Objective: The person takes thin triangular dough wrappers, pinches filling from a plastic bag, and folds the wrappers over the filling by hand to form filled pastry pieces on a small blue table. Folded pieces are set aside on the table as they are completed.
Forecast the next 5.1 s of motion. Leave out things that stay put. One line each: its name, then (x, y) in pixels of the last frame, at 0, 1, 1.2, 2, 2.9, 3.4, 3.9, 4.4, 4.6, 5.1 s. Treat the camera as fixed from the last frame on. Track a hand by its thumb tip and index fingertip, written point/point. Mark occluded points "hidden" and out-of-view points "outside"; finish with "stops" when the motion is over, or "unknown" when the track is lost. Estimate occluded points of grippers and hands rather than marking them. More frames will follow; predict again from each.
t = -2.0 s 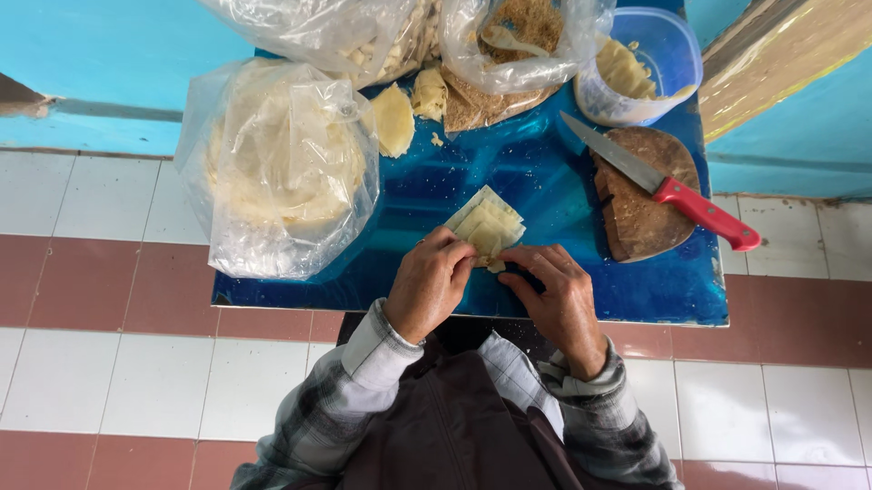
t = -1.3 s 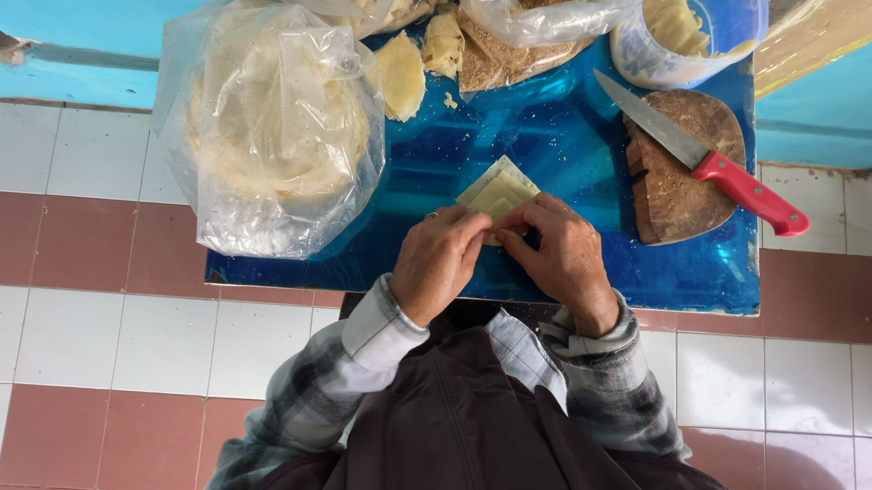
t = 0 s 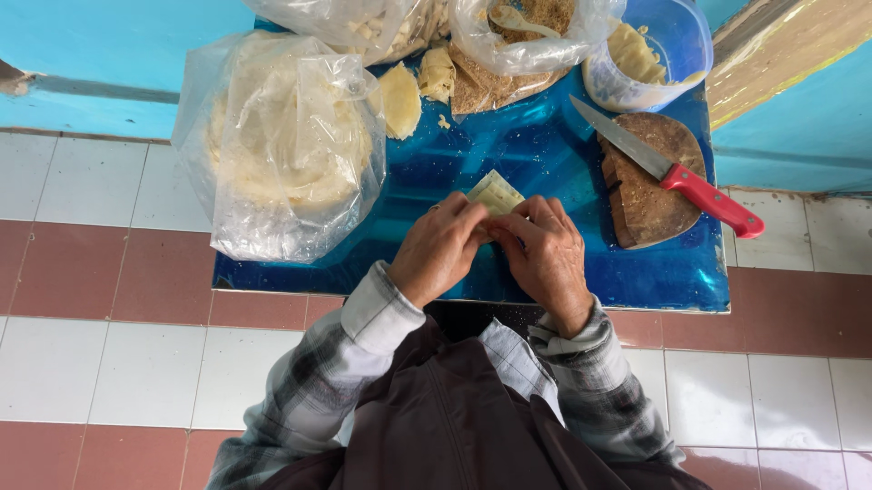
left hand: (483, 238)/(477, 225) (473, 217)/(481, 201) (476, 208)/(479, 204) (480, 199)/(483, 194) (472, 245)/(469, 237) (464, 239)/(461, 232) (457, 239)/(457, 233) (457, 253)/(459, 239) (456, 253)/(457, 240) (457, 258)/(459, 246)
right hand: (496, 233)/(495, 221) (499, 214)/(498, 208) (501, 209)/(502, 205) (485, 221)/(492, 196) (501, 178)/(495, 159) (591, 149)/(593, 133) outside (656, 69)/(664, 69) (646, 5)/outside (625, 70)/(607, 75)

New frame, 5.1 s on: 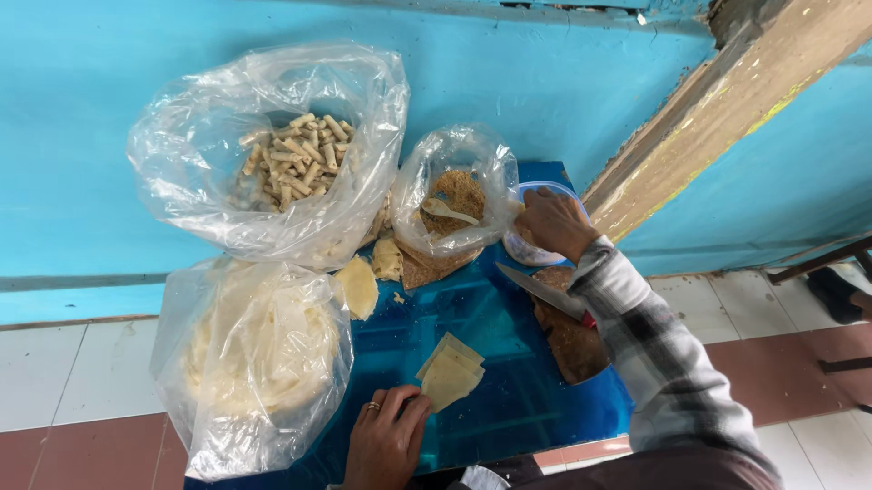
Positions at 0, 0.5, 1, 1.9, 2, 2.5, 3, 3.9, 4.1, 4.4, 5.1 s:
left hand: (426, 413)/(425, 402) (425, 413)/(424, 399) (428, 413)/(428, 400) (428, 406)/(426, 392) (433, 413)/(434, 396) (443, 401)/(440, 388) (441, 403)/(439, 390) (440, 401)/(441, 393) (440, 399)/(441, 389) (441, 397)/(441, 388) (447, 425)/(447, 407)
right hand: (532, 225)/(519, 229) (539, 211)/(523, 214) (507, 341)/(494, 323) (522, 328)/(513, 304) (483, 357)/(470, 339) (467, 362)/(440, 348) (474, 355)/(444, 345) (544, 224)/(534, 198) (546, 238)/(542, 212) (549, 256)/(542, 236) (456, 223)/(472, 219)

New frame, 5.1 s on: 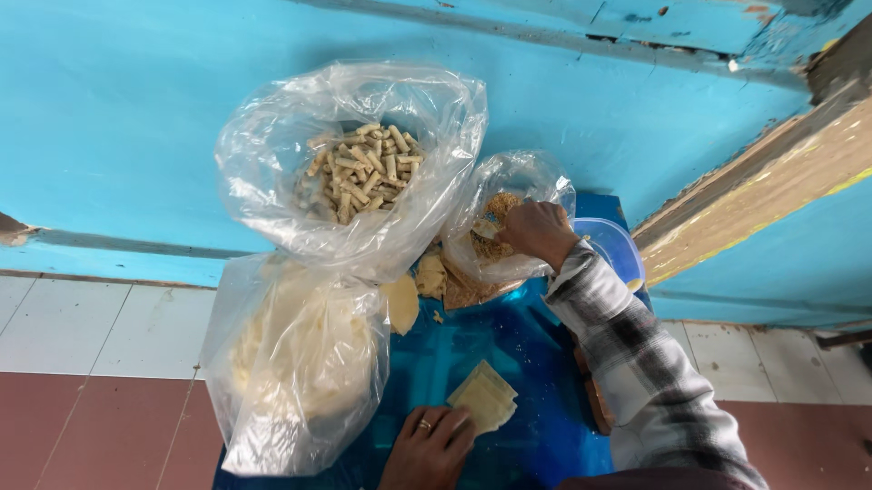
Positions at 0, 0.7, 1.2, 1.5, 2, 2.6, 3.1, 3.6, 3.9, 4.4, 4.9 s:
small white plastic spoon: (488, 230) (502, 240) (513, 237) (487, 246) (521, 229) (538, 233) (494, 394) (489, 397) (488, 398) (499, 393) (511, 243)
left hand: (468, 449)/(471, 431) (463, 454)/(468, 442) (458, 447)/(465, 429) (458, 444)/(467, 426) (460, 444)/(468, 426) (459, 437)/(466, 420) (453, 417)/(454, 402) (470, 405)/(464, 378) (461, 413)/(464, 384) (442, 435)/(437, 411) (451, 430)/(441, 417)
right hand: (501, 243)/(519, 241) (517, 230)/(513, 234) (536, 231)/(536, 230) (496, 233)/(495, 236) (543, 224)/(544, 222) (560, 228)/(559, 227) (518, 390)/(517, 383) (516, 404)/(508, 389) (523, 409)/(508, 391) (530, 389)/(527, 380) (519, 224)/(532, 227)

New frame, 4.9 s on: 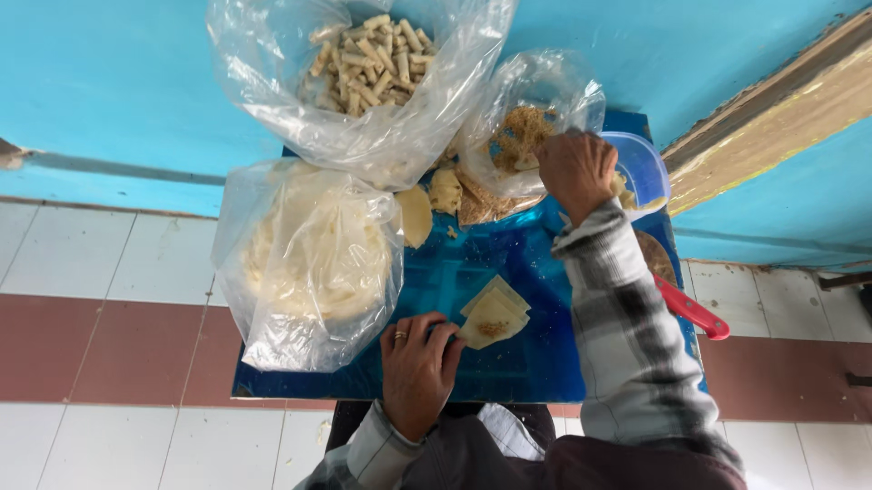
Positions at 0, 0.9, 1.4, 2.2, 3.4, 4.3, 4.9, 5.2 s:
thin dough wrapper (second): (493, 316) (492, 317) (493, 317) (490, 310) (487, 307) (487, 296) (487, 277) (493, 280)
left hand: (463, 342)/(453, 330) (470, 347)/(470, 328) (475, 354)/(483, 333) (479, 325)/(477, 320) (469, 315)/(469, 312) (469, 307)/(473, 301) (472, 288)/(473, 283) (482, 278)/(477, 273)
right hand: (538, 140)/(551, 144) (512, 336)/(520, 329) (497, 351)/(502, 332) (491, 329)/(493, 321) (491, 330)/(489, 318) (495, 312)/(490, 301) (493, 298)/(491, 284) (496, 294)/(498, 272)

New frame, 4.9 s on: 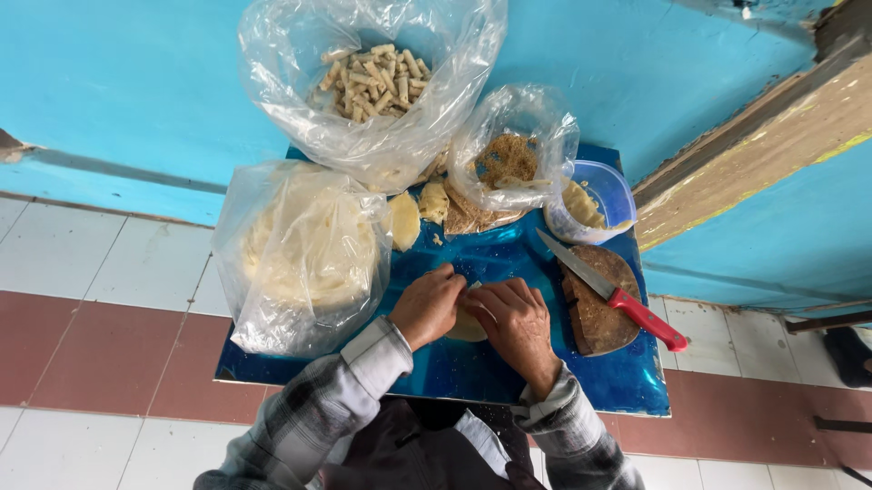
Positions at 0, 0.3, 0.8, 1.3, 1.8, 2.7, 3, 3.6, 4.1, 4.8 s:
thin dough wrapper (second): (469, 289) (474, 290) (508, 270) hidden hidden hidden hidden hidden hidden hidden
left hand: (454, 301)/(455, 296) (464, 291)/(459, 285) (450, 303)/(455, 304) (453, 340)/(440, 326) (446, 334)/(441, 323) (463, 352)/(462, 333) (461, 354)/(464, 334) (464, 353)/(464, 336) (463, 363)/(466, 342) (458, 358)/(459, 344)
right hand: (474, 309)/(472, 295) (476, 304)/(479, 284) (528, 274)/(527, 271) (491, 257)/(486, 239) (562, 252)/(574, 240) (504, 322)/(476, 303) (524, 307)/(493, 282) (529, 177)/(535, 178) (529, 167)/(521, 156) (525, 170)/(527, 170)

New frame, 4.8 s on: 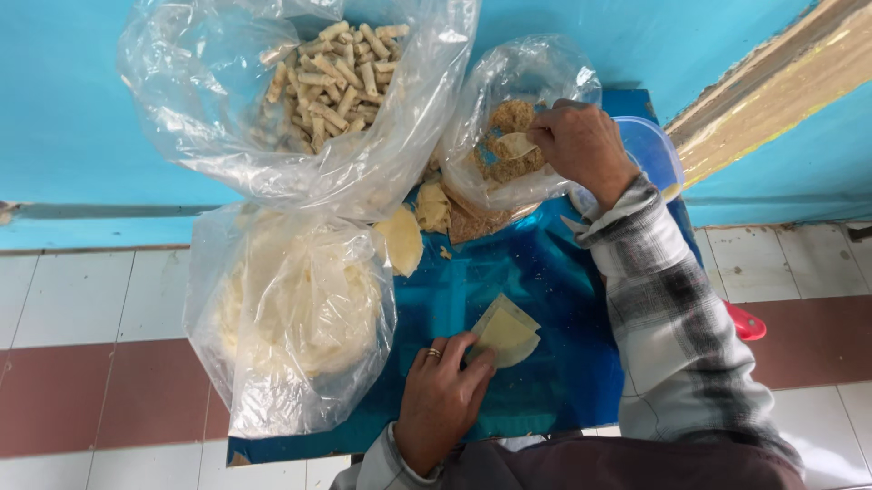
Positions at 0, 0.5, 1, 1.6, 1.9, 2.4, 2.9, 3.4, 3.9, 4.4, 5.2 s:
thin dough wrapper (third): (505, 335) (505, 335) (505, 335) (505, 335) (505, 335) (505, 335) (505, 335) (505, 335) (500, 325) (505, 330) (495, 317)
small white plastic spoon: (515, 146) (489, 162) (534, 142) (516, 328) (509, 321) (514, 331) (540, 257) (511, 152) stops
left hand: (490, 371)/(489, 355) (490, 367)/(489, 350) (487, 369)/(488, 354) (478, 333)/(476, 318) (483, 328)/(478, 295) (492, 338)/(487, 314) (462, 341)/(455, 324) (475, 338)/(464, 336) (473, 323)/(462, 323) (494, 336)/(488, 315) (488, 327)/(486, 316)
right hand: (533, 133)/(535, 131) (500, 148)/(499, 150) (556, 134)/(556, 133) (535, 312)/(529, 303) (545, 319)/(523, 299) (553, 330)/(532, 306) (567, 254)/(563, 231) (542, 233)/(545, 224) (518, 312)/(530, 303) (512, 335)/(517, 314) (503, 320)/(497, 306)

